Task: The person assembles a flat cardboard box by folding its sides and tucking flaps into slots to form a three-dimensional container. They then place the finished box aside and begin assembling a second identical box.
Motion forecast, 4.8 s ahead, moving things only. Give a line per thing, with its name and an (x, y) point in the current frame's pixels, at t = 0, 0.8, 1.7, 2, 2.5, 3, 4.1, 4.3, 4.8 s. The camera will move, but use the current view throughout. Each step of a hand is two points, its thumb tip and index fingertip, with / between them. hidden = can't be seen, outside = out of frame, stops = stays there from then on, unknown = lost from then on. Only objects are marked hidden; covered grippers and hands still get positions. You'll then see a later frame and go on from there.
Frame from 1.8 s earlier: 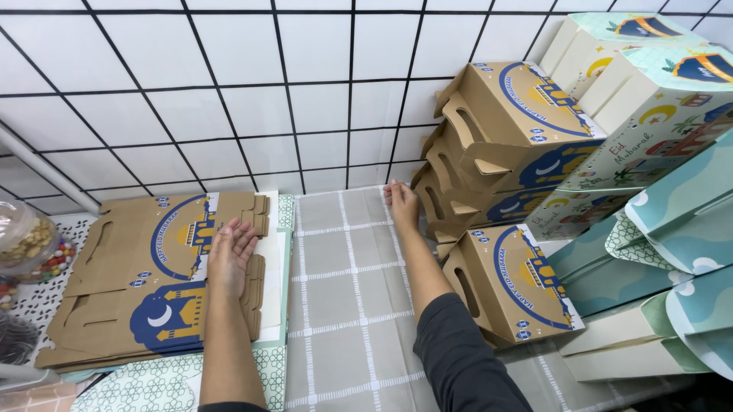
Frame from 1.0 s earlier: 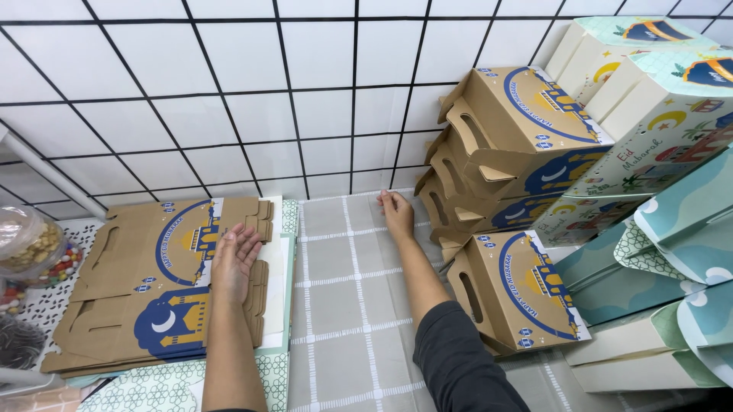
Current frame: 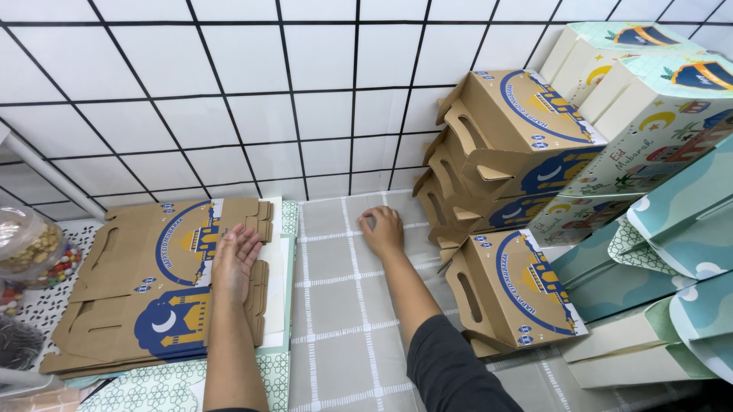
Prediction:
left hand: (231, 233)/(241, 225) (232, 233)/(243, 224) (233, 233)/(243, 226) (295, 241)/(287, 229) (303, 253)/(297, 241) (303, 255)/(299, 244) (298, 251)/(296, 240) (283, 249)/(278, 235) (251, 262)/(219, 245)
right hand: (361, 218)/(365, 216) (339, 240)/(357, 218) (346, 235)/(356, 220) (348, 235)/(353, 224) (358, 228)/(357, 227) (358, 228)/(359, 229) (375, 225)/(390, 244) stops

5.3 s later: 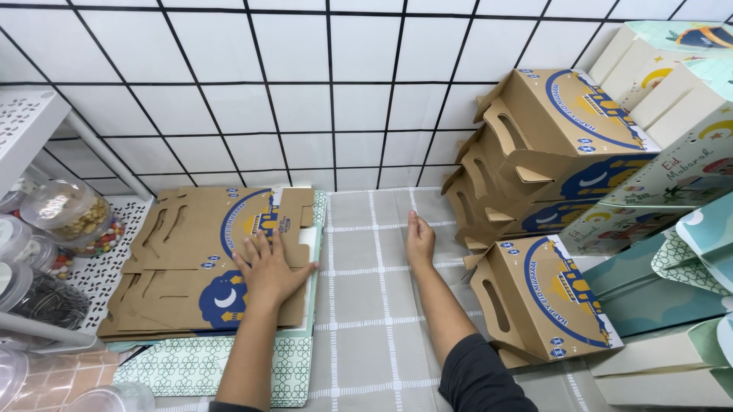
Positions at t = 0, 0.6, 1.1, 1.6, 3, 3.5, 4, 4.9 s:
brown cardboard gable box with blue and gold mosque print: (223, 259) (302, 270) (339, 272) (351, 272) (349, 258) (333, 241) (345, 239) (347, 248)
left hand: (316, 264)/(276, 231) (305, 261)/(270, 232) (336, 270)/(311, 239) (370, 349)/(362, 270) (335, 302)/(352, 254) (291, 270)/(289, 213) (294, 235)/(283, 219) (314, 266)/(305, 224)
right hand: (413, 214)/(410, 235) (407, 213)/(405, 224) (387, 220)/(393, 221) (382, 234)/(390, 223) (390, 215)/(405, 206) (375, 229)/(397, 216) (377, 255)/(392, 230) (384, 260)/(392, 242)

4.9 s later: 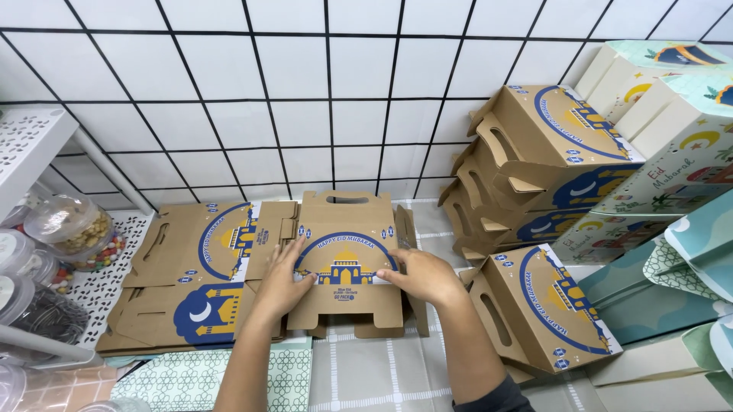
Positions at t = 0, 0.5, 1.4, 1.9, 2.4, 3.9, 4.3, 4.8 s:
brown cardboard gable box with blue and gold mosque print: (346, 260) (342, 263) (375, 256) (374, 257) (378, 250) (379, 239) stops
left hand: (313, 277)/(305, 236) (306, 281)/(289, 246) (346, 321)/(333, 246) (343, 316)/(330, 245) (333, 329)/(324, 245) (321, 290)/(330, 240) (317, 287)/(322, 235) (340, 283)/(330, 240)
right hand: (382, 270)/(390, 253) (372, 282)/(377, 262) (407, 267)/(412, 234) (407, 269)/(412, 236) (408, 263)/(415, 236) (391, 260)/(404, 210) (389, 268)/(391, 217) (389, 263)/(393, 216)

